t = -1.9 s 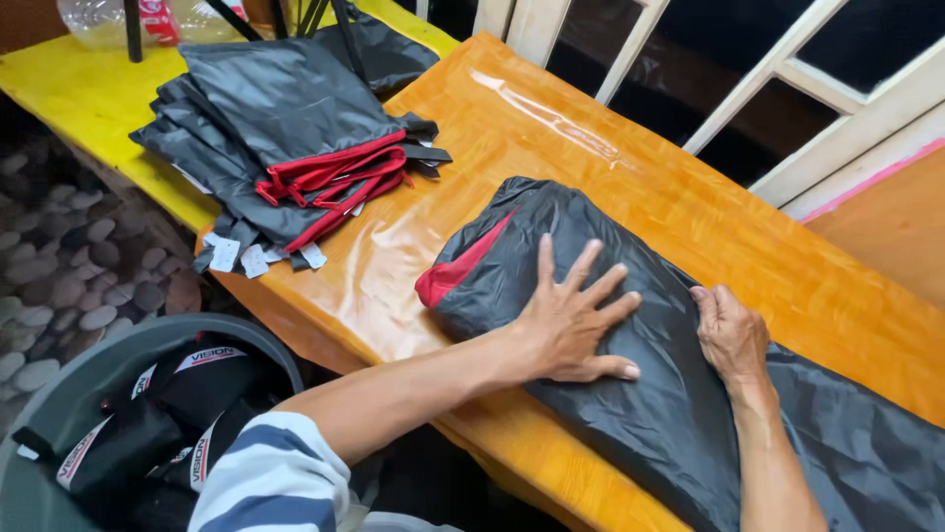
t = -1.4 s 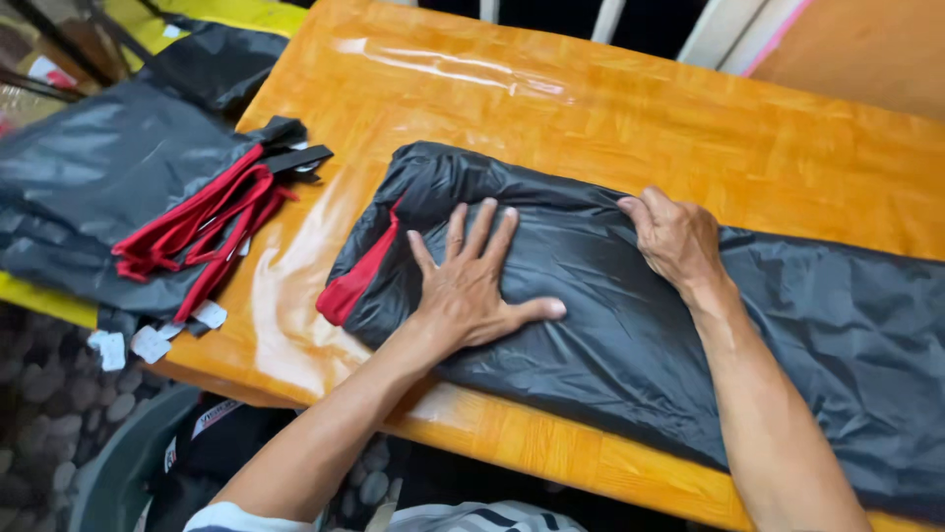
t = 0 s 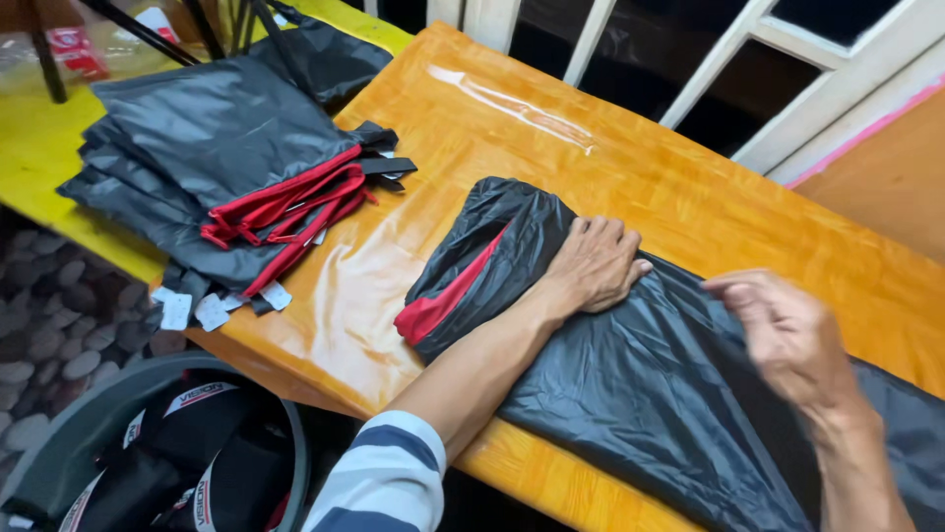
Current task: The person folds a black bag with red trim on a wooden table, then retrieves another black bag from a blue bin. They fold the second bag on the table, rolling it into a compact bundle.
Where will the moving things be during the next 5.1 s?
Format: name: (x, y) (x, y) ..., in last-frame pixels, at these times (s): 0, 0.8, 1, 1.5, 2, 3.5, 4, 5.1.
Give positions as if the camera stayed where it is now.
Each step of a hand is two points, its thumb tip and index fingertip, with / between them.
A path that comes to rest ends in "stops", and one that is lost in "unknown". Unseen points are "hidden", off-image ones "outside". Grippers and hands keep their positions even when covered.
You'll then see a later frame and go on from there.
black fabric cover with red trim: (701, 387) (651, 365) (656, 372) (680, 390) (707, 399) (740, 458) (735, 455) (669, 382)
left hand: (651, 265)/(628, 250) (643, 270)/(622, 253) (646, 273)/(623, 256) (658, 321)/(646, 251) (614, 356)/(642, 251) (690, 466)/(665, 407) (660, 455)/(663, 451) (614, 376)/(612, 370)
right hand: (727, 288)/(704, 288) (882, 479)/(906, 434) (916, 477)/outside (707, 358)/(704, 285) (700, 356)/(722, 306) (766, 446)/(753, 462) (752, 473)/(728, 481) outside

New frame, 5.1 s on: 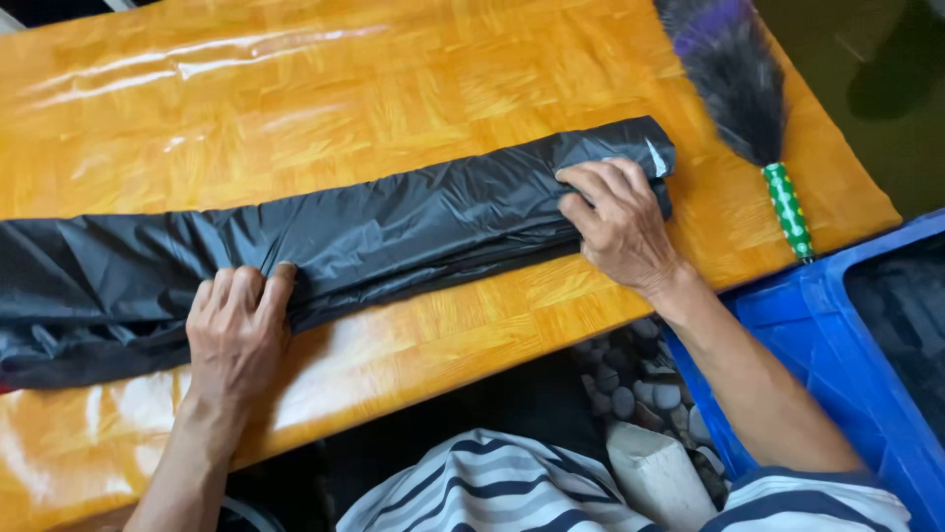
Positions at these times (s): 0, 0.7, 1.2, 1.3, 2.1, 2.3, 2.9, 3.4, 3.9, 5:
black fabric cover with red trim: (310, 251) (302, 249) (293, 256) (295, 256) (291, 259) (292, 266) (319, 248) (328, 248) (338, 238) (356, 235)
left hand: (277, 282)/(284, 275) (270, 304)/(272, 301) (257, 318)/(266, 296) (266, 313)/(268, 293) (363, 288)/(328, 298) (418, 287)/(374, 214) (422, 294)/(409, 215) (418, 297)/(425, 233) stops
right hand: (584, 193)/(570, 206) (611, 196)/(605, 222) (617, 226)/(610, 218) (612, 228)/(593, 213) (605, 220)/(608, 240) (612, 218)/(611, 235) (569, 251)/(560, 221) (663, 201)/(664, 191) (693, 178)/(707, 160) (677, 185)/(671, 168)

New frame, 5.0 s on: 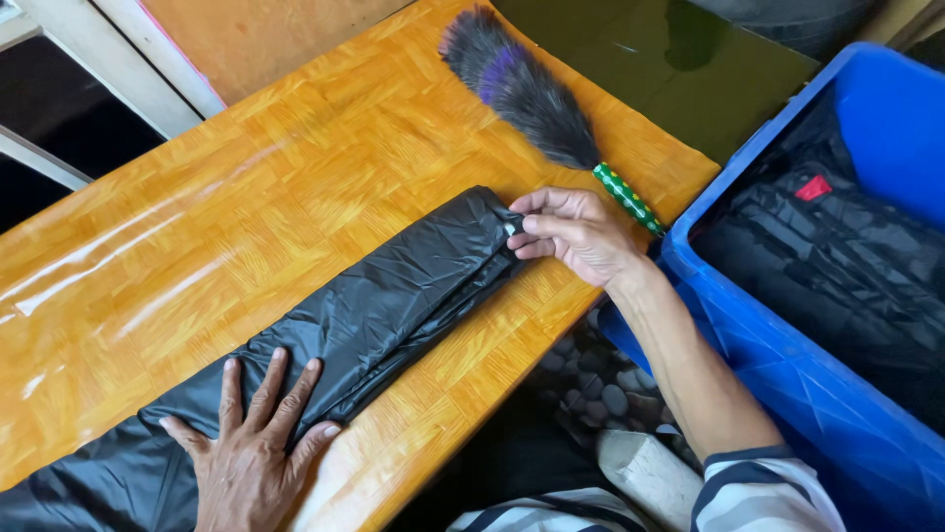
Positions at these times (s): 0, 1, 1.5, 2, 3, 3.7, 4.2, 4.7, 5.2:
black fabric cover with red trim: (244, 406) (236, 415) (195, 452) (202, 453) (218, 430) (294, 381) (283, 374) (249, 402) (233, 418)
left hand: (334, 429)/(316, 363) (333, 428)/(314, 362) (338, 432)/(318, 368) (335, 427)/(308, 370) outside outside outside (127, 468)/outside (132, 468)/outside
right hand: (523, 225)/(513, 211) (517, 229)/(516, 215) (358, 335)/(361, 260) (358, 339)/(359, 262) (303, 485)/(189, 430) (300, 499)/(197, 450) (289, 492)/(206, 448) (304, 489)/(210, 450) (311, 485)/(214, 450)

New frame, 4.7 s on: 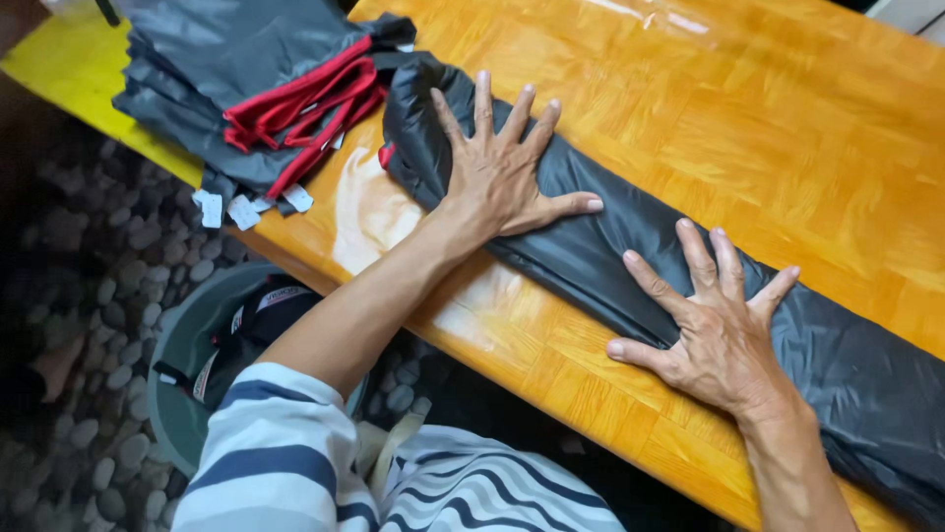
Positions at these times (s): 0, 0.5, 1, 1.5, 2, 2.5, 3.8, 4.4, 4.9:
black fabric cover with red trim: (694, 284) (670, 275) (703, 289) (631, 264) (663, 271) (685, 279) (577, 231) (585, 239) (571, 226)
left hand: (598, 209)/(556, 105) (594, 211)/(553, 107) (529, 195)/(516, 94) (616, 303)/(681, 230) (588, 312)/(660, 232) (861, 460)/outside (864, 298)/(905, 317) (843, 318)/(889, 297) (828, 296)/(841, 275)
right hand: (611, 359)/(622, 263) (615, 363)/(623, 266) (617, 353)/(628, 263) (623, 362)/(673, 265) (899, 424)/outside outside (889, 448)/(923, 376) (919, 427)/outside (924, 280)/(864, 302)

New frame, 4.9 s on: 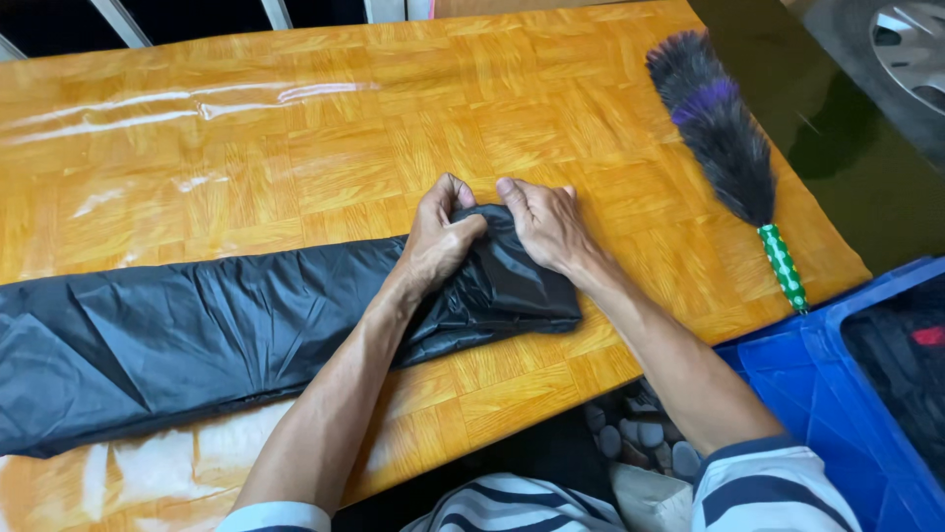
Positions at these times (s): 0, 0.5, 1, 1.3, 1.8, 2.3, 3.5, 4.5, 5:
black fabric cover with red trim: (273, 325) (279, 318) (277, 326) (273, 327) (353, 318) (424, 335) (409, 331) (358, 350) (331, 353)
left hand: (478, 226)/(474, 207) (484, 276)/(484, 236) (462, 273)/(465, 241) (421, 266)/(414, 219) (220, 334)/(86, 272) (360, 388)/(211, 309) (555, 310)/(568, 289) (536, 305)/(540, 286) (430, 191)/(432, 207)
right hand: (503, 182)/(500, 212) (487, 213)/(501, 210) (452, 289)/(464, 228) (441, 294)/(447, 233) (449, 305)/(450, 244) (548, 307)/(539, 245) (560, 301)/(576, 240) (563, 311)/(584, 294) (563, 346)/(534, 298)

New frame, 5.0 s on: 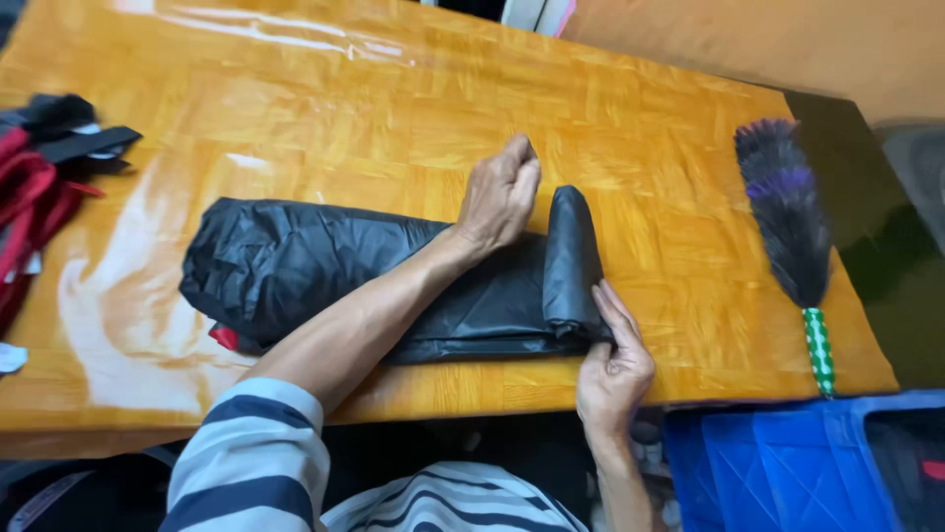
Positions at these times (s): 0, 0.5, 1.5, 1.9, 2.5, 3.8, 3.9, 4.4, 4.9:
black fabric cover with red trim: (399, 284) (387, 300) (389, 274) (417, 255) (422, 258) (421, 261) (430, 265) (439, 254) (443, 265)
left hand: (534, 170)/(527, 186) (521, 250)/(488, 232) (508, 249)/(512, 199) (515, 305)/(476, 295) (504, 316)/(493, 288) (494, 311)/(484, 286) (480, 292)/(458, 277) (356, 223)/(205, 236) (355, 228)/(338, 220)
right hand: (605, 343)/(595, 290) (592, 348)/(553, 303) (510, 262)/(511, 217) (516, 265)/(522, 216) (491, 242)/(498, 232) (487, 301)/(481, 254) (487, 301)/(472, 270) (488, 295)/(464, 271) (491, 296)/(469, 278)

